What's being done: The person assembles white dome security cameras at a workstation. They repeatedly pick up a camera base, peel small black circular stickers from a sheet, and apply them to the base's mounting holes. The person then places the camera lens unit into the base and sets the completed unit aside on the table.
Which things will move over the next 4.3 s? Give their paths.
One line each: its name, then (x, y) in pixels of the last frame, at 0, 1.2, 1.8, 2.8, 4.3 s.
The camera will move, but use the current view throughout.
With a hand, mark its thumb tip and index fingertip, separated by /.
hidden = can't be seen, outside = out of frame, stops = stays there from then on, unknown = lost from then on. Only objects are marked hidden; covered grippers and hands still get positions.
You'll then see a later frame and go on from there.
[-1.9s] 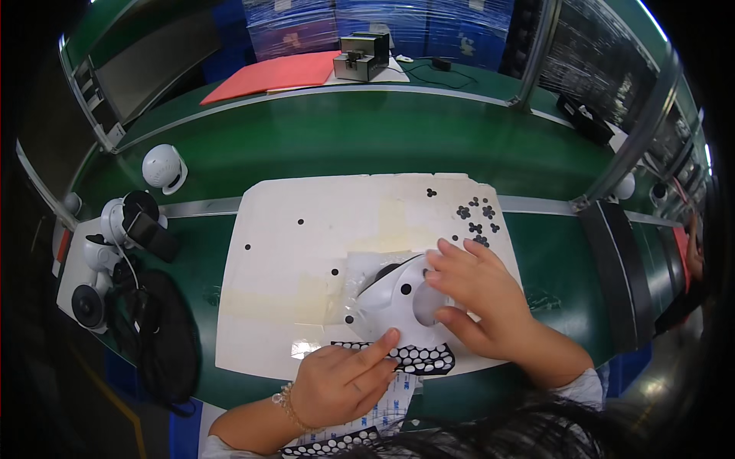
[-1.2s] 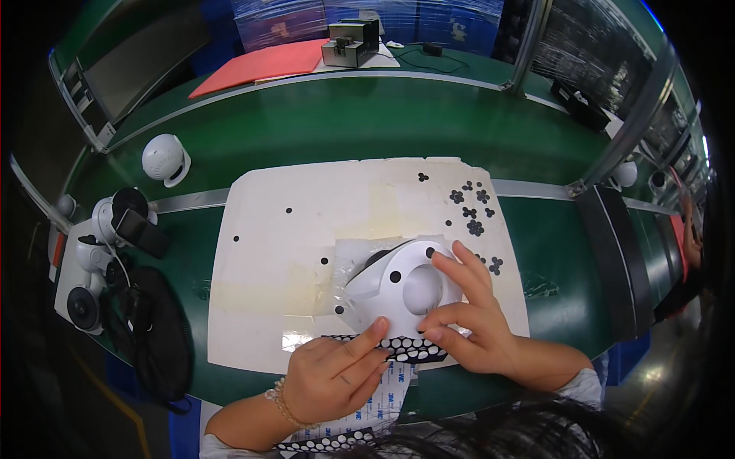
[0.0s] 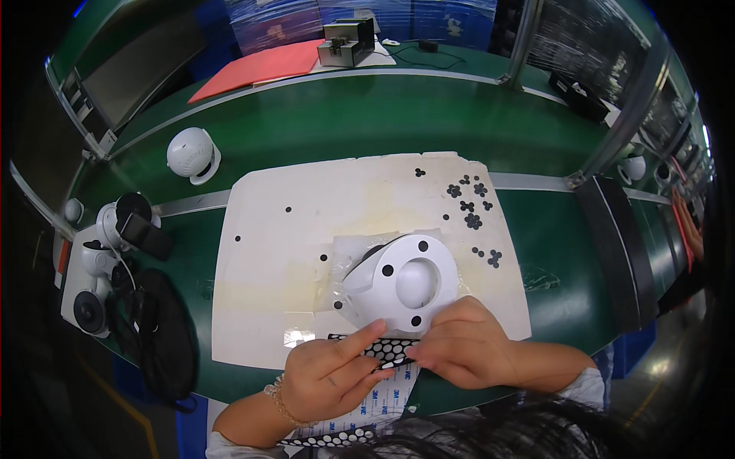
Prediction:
white dome camera: (396, 285) (409, 277) (446, 145) (583, 148) (583, 148)
white dome camera: (193, 155) (193, 155) (193, 155) (308, 123) (400, 277)
perforated black sticker sheet with white backing: (385, 356) (394, 348) (386, 348) (371, 340) (376, 355)
left hand: (382, 371)/(368, 367) (378, 363)/(368, 359) (383, 368)/(371, 361) (363, 354)/(370, 336) (365, 365)/(367, 359)
right hand: (424, 364)/(414, 350) (454, 306)/(454, 291) (483, 162)/(479, 157) (327, 135)/(332, 124) (426, 368)/(412, 343)

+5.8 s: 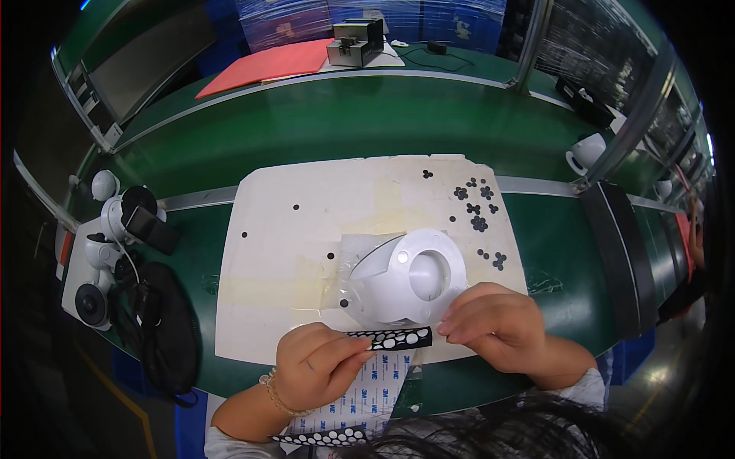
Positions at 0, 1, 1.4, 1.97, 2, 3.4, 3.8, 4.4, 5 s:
perforated black sticker sheet with white backing: (381, 347) (385, 351) (390, 347) (398, 346) stops
left hand: (367, 351)/(365, 341) (373, 357)/(370, 349) (382, 357)/(379, 350) (380, 358)/(383, 348) (380, 357)/(383, 348) (378, 353)/(380, 348) (381, 353)/(378, 345) stops
right hand: (456, 341)/(451, 334) (426, 368)/(418, 363) (443, 376)/(435, 387) (448, 249)/(446, 188) (448, 250)/(445, 190) (443, 320)/(438, 310) (430, 323)/(427, 317) (425, 366)/(419, 345) (466, 296)/(462, 289)

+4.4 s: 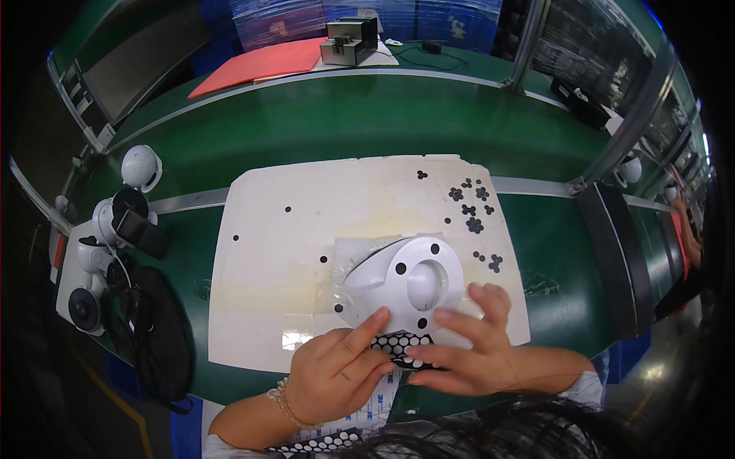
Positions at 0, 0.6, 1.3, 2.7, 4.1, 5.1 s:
white dome camera: (402, 283) (409, 283) (428, 278) (630, 158) stops
perforated black sticker sheet with white backing: (393, 351) (396, 353) (396, 354) (331, 367) hidden hidden
full black sticker sheet: (617, 252) (617, 252) (617, 252) (617, 252) (617, 252) (617, 197)
left hand: (383, 363)/(376, 357) (380, 359)/(375, 353) (377, 357)/(374, 351) (268, 329)/(271, 326) (410, 349)/(420, 343) (406, 370)/(417, 339)
right hand: (422, 373)/(416, 352) (464, 301)/(460, 294) (458, 308)/(453, 302) (462, 284)/(454, 262) (640, 340)/(644, 330) (667, 283)/(667, 262)

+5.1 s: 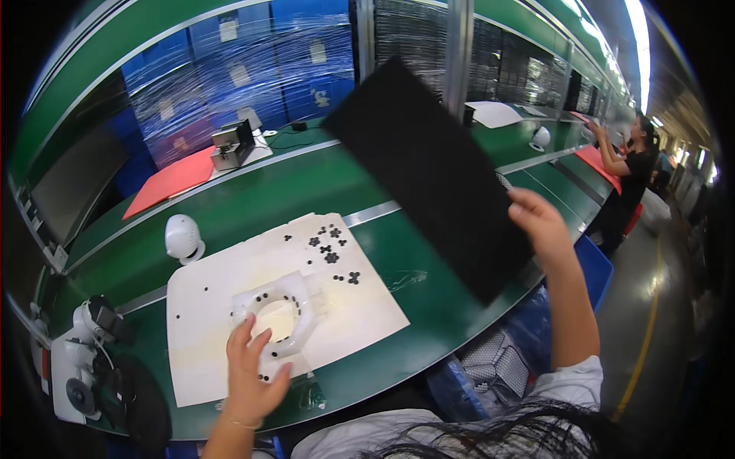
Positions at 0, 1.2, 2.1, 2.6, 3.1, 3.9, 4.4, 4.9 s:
white dome camera: (184, 238) (184, 238) (245, 292) (258, 307) stops
full black sticker sheet: (431, 178) (275, 365) (307, 386) (295, 368) (288, 367) (287, 374) stops
left hand: (284, 363)/(269, 331) (230, 358)/(226, 340) (274, 389)/(265, 367) (258, 365)/(249, 343) (259, 369)/(241, 338) (255, 364)/(256, 364) (253, 355)/(253, 352) (258, 368)/(253, 355)
right hand: (511, 210)/(505, 195) (243, 274)/(238, 274) (270, 258)/(269, 248) (287, 299)/(285, 264) (290, 342)/(281, 320) (296, 337)/(289, 329) (295, 344)/(278, 303) (301, 328)/(282, 299)

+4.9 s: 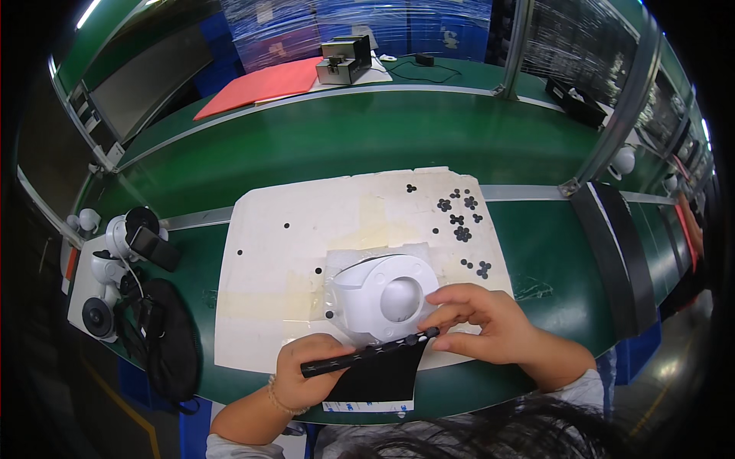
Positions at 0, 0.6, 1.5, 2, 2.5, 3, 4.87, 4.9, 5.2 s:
full black sticker sheet: (374, 366) (375, 365) (376, 372) (394, 386) (387, 403) (390, 408) (392, 373) stops
left hand: (348, 364)/(350, 349) (348, 363)/(351, 347) (347, 378)/(361, 357) (356, 400)/(386, 383) (370, 397)/(399, 382) (372, 392)/(392, 380) (357, 378)/(387, 361) stops
right hand: (439, 343)/(426, 297) (437, 347)/(430, 343) (432, 349)/(426, 295) (438, 336)/(439, 277) (402, 381)/(376, 361) (402, 396)/(370, 394) (396, 285)/(395, 235) (397, 285)/(396, 235) (405, 302)/(388, 285)

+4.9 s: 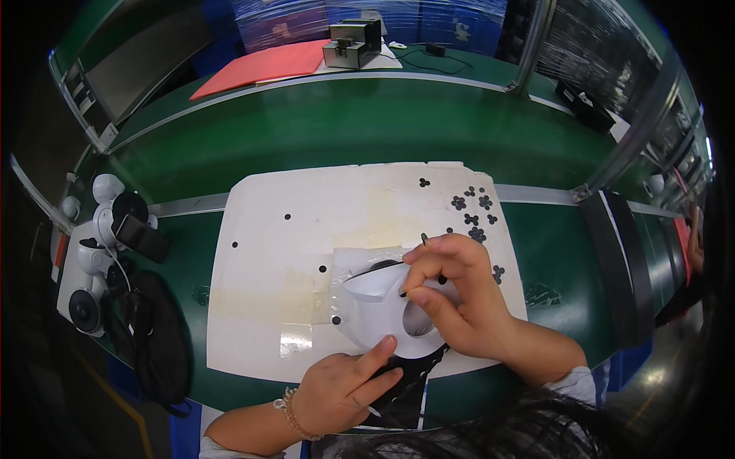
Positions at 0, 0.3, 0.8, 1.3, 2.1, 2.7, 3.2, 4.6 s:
white dome camera: (396, 308) (394, 307) (394, 305) (395, 304) (397, 304) (399, 303) (399, 305) (513, 138)
left hand: (364, 388)/(398, 372) (362, 388)/(394, 371) (366, 378)/(392, 366) (367, 376)/(391, 364) (373, 377)/(385, 366) (363, 376)/(380, 364) (361, 377)/(386, 361) (376, 392)/(390, 371)
right hand: (417, 295)/(423, 241) (425, 313)/(410, 297) (418, 347)/(417, 345) (417, 347)/(416, 343) (431, 372)/(432, 363) (455, 331)/(454, 327) (446, 334)/(447, 328) (501, 214)/(499, 200)

